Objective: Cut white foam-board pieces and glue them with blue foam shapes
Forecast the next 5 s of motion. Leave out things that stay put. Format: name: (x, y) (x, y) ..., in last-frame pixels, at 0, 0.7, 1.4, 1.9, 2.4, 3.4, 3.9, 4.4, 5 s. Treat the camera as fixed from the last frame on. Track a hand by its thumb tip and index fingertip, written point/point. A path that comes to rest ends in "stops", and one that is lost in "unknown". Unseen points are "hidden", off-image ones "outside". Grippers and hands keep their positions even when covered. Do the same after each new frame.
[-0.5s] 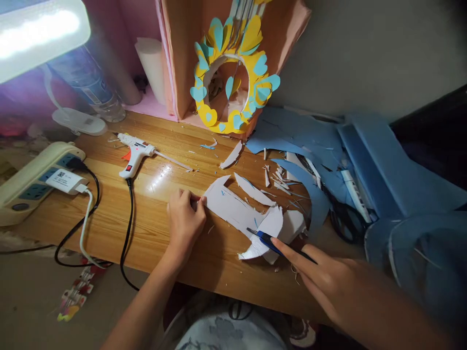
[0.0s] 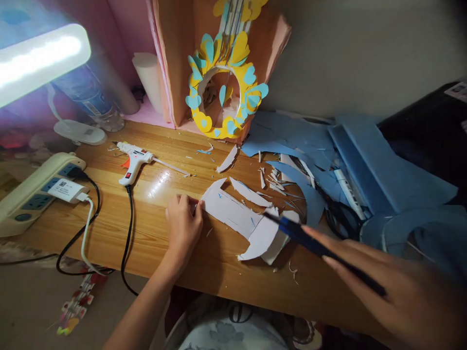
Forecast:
dark blue craft knife: (321, 251) (322, 219) (338, 231) stops
oblong white foam-board panel: (232, 213) (250, 194) (266, 228) (238, 207) (278, 204) (321, 163) (358, 157) (277, 172) (261, 192)
T-shaped white foam-board offcut: hidden hidden (265, 174) (224, 169) (209, 163) (282, 127) stops
left hand: (198, 202)/(196, 205) (237, 206)/(243, 201) (260, 202)/(255, 218) (229, 189)/(228, 197) (213, 180)/(215, 182) (319, 193)/(312, 194) (285, 169)/(275, 179) (279, 164)/(268, 177) (270, 178)/(256, 192)
right hand: (334, 260)/(311, 231) (330, 223)/(332, 211) (285, 217)/(281, 230) (278, 191)/(283, 173) (280, 203)/(278, 208) (335, 156)/(321, 162) (377, 145)/(358, 153) (315, 155)/(294, 168) (297, 158)/(288, 168)

